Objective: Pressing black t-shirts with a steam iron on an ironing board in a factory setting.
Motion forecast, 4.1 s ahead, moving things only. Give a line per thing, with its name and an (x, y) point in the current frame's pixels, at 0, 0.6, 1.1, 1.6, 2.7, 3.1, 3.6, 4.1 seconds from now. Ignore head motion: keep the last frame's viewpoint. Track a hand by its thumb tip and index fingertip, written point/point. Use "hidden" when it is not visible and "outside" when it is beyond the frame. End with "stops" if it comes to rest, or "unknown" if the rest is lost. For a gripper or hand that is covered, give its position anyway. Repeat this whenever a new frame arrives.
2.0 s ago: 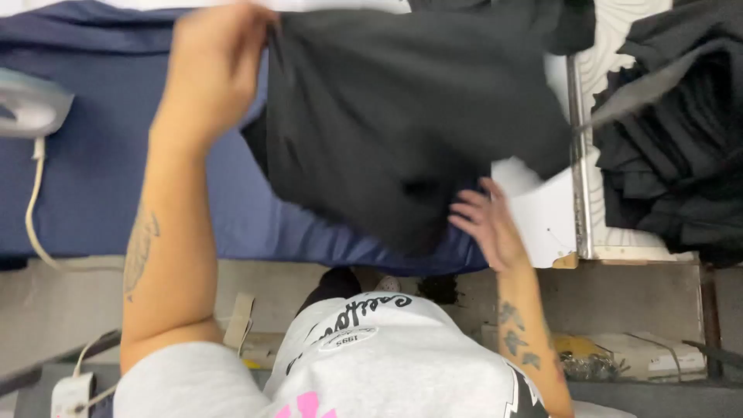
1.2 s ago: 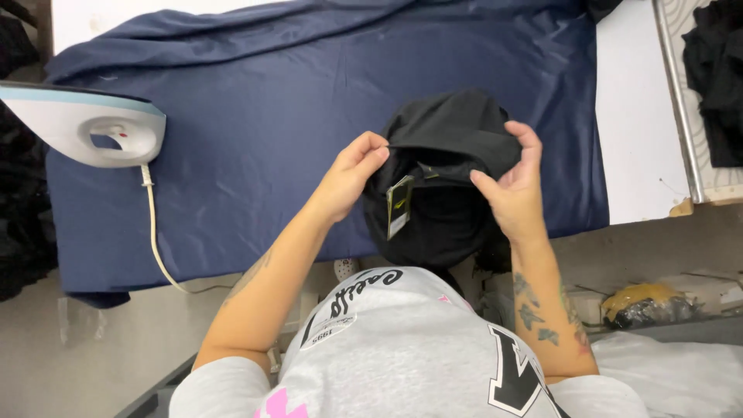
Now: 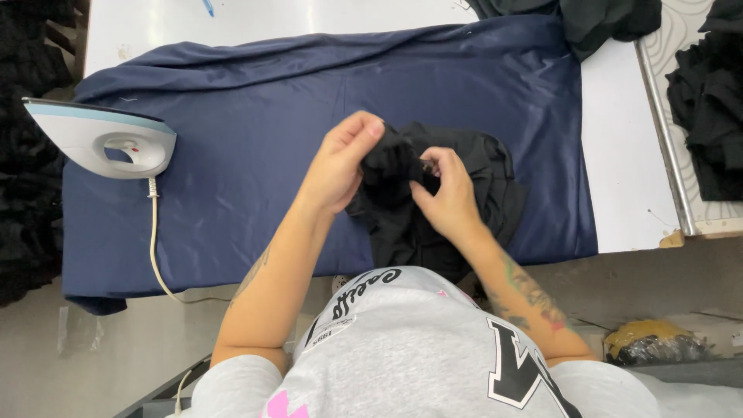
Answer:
black t-shirt: (439, 197) (417, 197) (424, 205) (422, 199) stops
left hand: (377, 126)/(384, 134) (302, 133)/(310, 138) (331, 165)/(338, 171) (333, 169)/(327, 163) (327, 164)/(328, 151) (326, 168)/(333, 158) (333, 174)/(332, 175) (328, 178)/(331, 168)
right hand: (413, 184)/(424, 160) (466, 141)/(455, 149) (418, 174)/(433, 176) (418, 174)/(412, 163) (446, 162)/(427, 152) (441, 164)/(424, 154) (438, 165)/(421, 160) (428, 173)/(417, 171)

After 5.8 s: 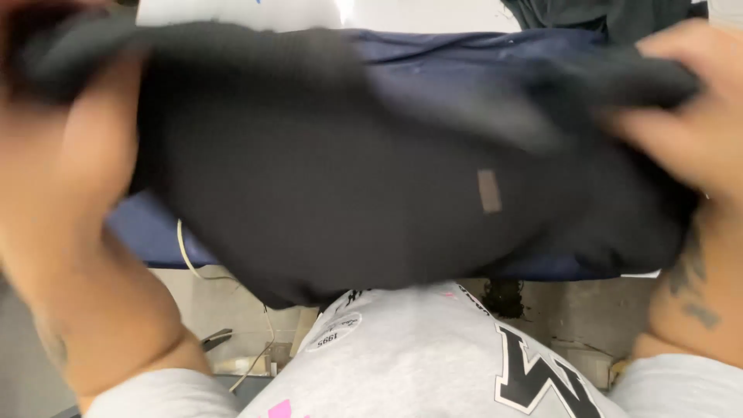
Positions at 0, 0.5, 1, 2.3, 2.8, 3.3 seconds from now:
black t-shirt: (371, 168) (377, 114) (379, 85) (374, 92) (378, 71) outside
left hand: (138, 107)/(143, 73) (373, 74)/(347, 21) (193, 19)/outside (267, 175)/(260, 157) (331, 161)/(320, 147) (164, 33)/outside

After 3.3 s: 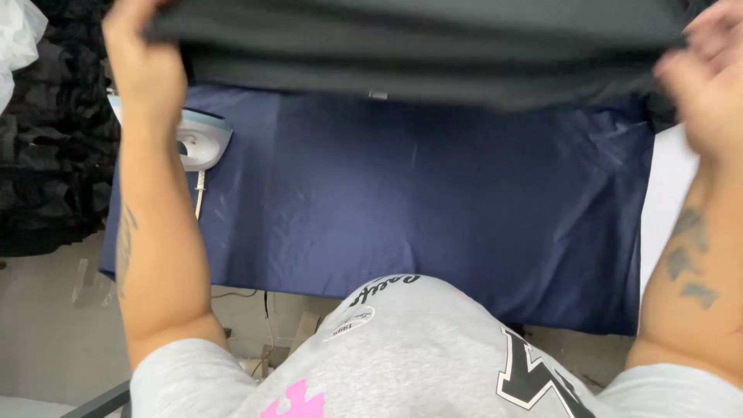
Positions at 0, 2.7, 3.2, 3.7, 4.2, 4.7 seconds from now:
black t-shirt: (418, 46) (316, 154) (328, 143) (396, 139) (417, 139) (417, 139)
white and blue steam iron: (195, 139) (195, 139) (195, 139) (195, 139) (195, 139) (251, 136)
left hand: (189, 77)/(202, 42) (282, 252)/(282, 222) (264, 244)/(267, 221) (281, 224)/(265, 214) (256, 216)/(227, 200) (253, 140)/(229, 135)

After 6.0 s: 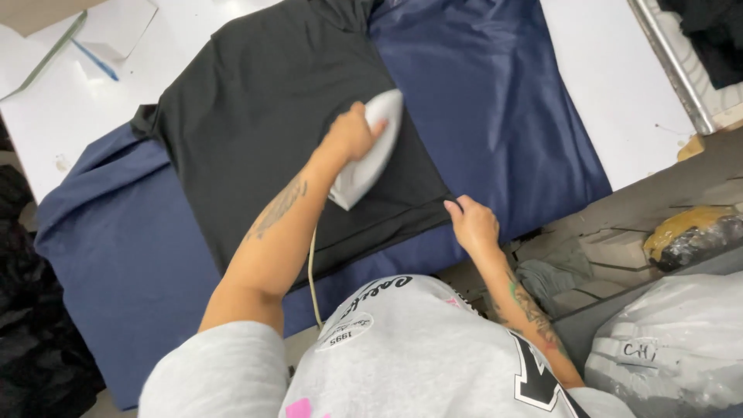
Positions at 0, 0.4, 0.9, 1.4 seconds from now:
white and blue steam iron: (367, 151) (396, 197) (399, 222) (404, 225)
left hand: (383, 120)/(362, 117) (420, 181)/(402, 171) (423, 220)/(411, 203) (436, 227)/(427, 206)
right hand: (448, 205)/(457, 206) (454, 206)/(462, 207) (480, 200)/(475, 203) (519, 191)/(513, 192)

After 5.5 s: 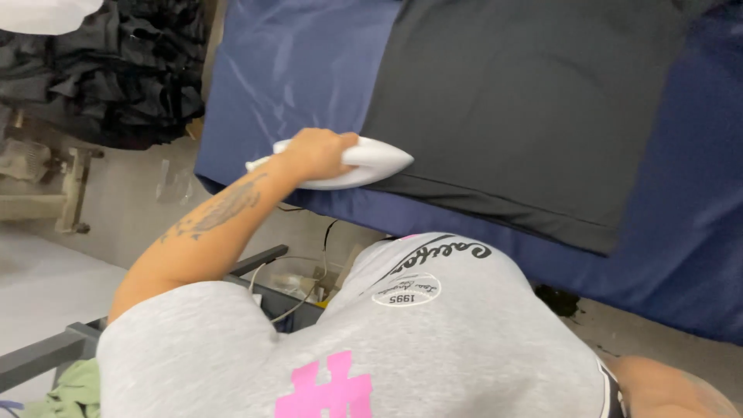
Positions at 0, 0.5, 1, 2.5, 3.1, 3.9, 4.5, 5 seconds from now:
black t-shirt: (528, 99) (528, 99) (528, 99) (528, 99) (528, 99) (528, 99) (525, 182) (548, 190)
white and blue steam iron: (342, 163) (295, 40) (279, 65) (268, 66) (270, 57) (537, 115) (539, 149) (629, 150)
left hand: (355, 164)/(357, 146) (294, 51)/(280, 45) (282, 87)/(269, 84) (282, 169)/(250, 158) (275, 81)/(259, 69) (566, 108)/(547, 92) (554, 152)/(543, 133) (654, 148)/(657, 128)

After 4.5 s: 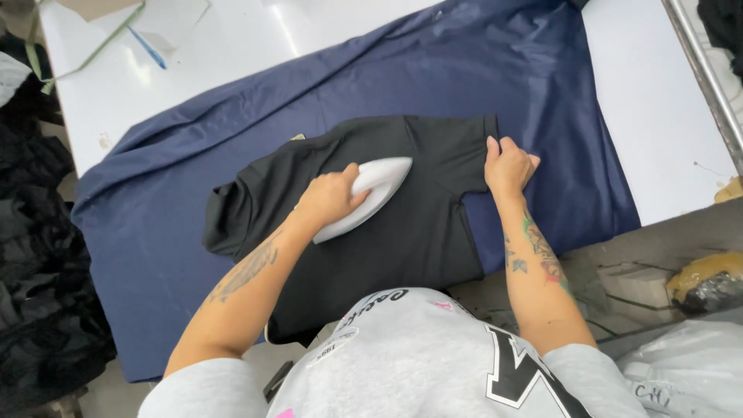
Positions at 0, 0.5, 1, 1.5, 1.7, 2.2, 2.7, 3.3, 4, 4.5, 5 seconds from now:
black t-shirt: (366, 226) (378, 224) (388, 226) (388, 226) (388, 226) (388, 226) (363, 202) (343, 217) stops
white and blue steam iron: (360, 195) (430, 147) (476, 145) (436, 154) (444, 158) (452, 124) (369, 249) (373, 260) (263, 194) (254, 205) (323, 167)
left hand: (367, 194)/(352, 183) (440, 138)/(433, 123) (483, 139)/(487, 123) (435, 153)/(449, 140) (443, 157)/(462, 146) (455, 110)/(462, 106) (392, 252)/(369, 238) (392, 271)/(379, 247) (265, 176)/(244, 180) (261, 184)/(245, 192) (332, 156)/(313, 151)
right hand: (488, 140)/(499, 152) (468, 184)/(492, 181) (483, 193)/(497, 196) (495, 201)/(507, 202) (565, 220)/(568, 226) (540, 211)/(546, 203) (479, 137)/(504, 151) (400, 165)/(405, 138) (356, 177)/(371, 136) (360, 171)/(372, 130) (389, 142)/(393, 112)

